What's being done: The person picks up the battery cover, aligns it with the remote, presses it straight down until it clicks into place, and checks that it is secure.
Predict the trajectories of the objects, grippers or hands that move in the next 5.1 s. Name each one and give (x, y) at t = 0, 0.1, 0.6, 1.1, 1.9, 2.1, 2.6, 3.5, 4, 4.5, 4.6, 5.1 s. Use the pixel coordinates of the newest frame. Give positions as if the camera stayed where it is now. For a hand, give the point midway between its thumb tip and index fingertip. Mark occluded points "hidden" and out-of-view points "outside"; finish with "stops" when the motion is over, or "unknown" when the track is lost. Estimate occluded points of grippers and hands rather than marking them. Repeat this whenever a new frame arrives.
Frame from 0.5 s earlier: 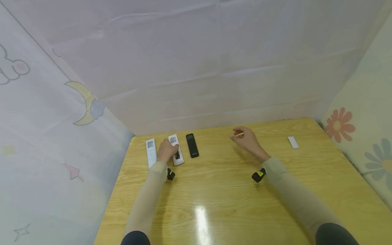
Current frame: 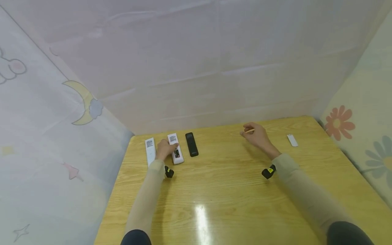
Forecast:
white remote control: (175, 149) (175, 149) (176, 148) (176, 148) (175, 150) (175, 150) (176, 149) (179, 148) (180, 146) (184, 144) (184, 144) (187, 144)
small white battery cover: (293, 140) (293, 140) (293, 140) (292, 139) (291, 138) (291, 137) (293, 137) (291, 140) (286, 135) (275, 134) (273, 134) (268, 133)
left hand: (178, 146) (179, 146) (176, 145) (175, 146) (176, 146) (175, 146) (174, 144) (179, 144) (180, 140) (183, 138) (183, 137) (187, 137)
right hand: (247, 129) (249, 129) (267, 130) (281, 135) (294, 135) (295, 135) (300, 136) (297, 134) (291, 129) (281, 127) (279, 127) (274, 126)

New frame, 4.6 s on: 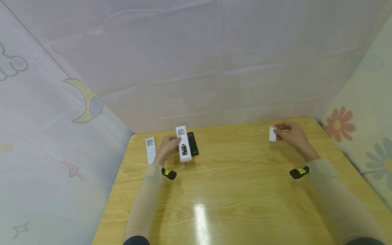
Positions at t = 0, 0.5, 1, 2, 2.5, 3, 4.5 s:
white remote control: (184, 144) (187, 143) (190, 141) (195, 137) (199, 137) (204, 137) (210, 137)
small white battery cover: (273, 134) (267, 133) (262, 133) (247, 132) (240, 133) (234, 132) (220, 138)
left hand: (183, 137) (187, 136) (190, 134) (195, 130) (199, 129) (204, 130) (210, 130)
right hand: (279, 128) (274, 126) (270, 126) (253, 125) (245, 126) (239, 126) (225, 131)

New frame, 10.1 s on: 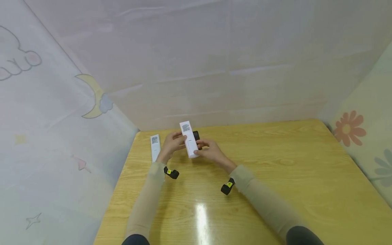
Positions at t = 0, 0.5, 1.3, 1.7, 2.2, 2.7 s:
white remote control: (189, 140) (183, 142) (181, 148) (181, 151) stops
small white battery cover: (192, 147) (186, 149) (183, 155) (182, 157) stops
left hand: (188, 135) (182, 137) (180, 144) (180, 146) (180, 150) (180, 150)
right hand: (198, 148) (193, 150) (189, 157) stops

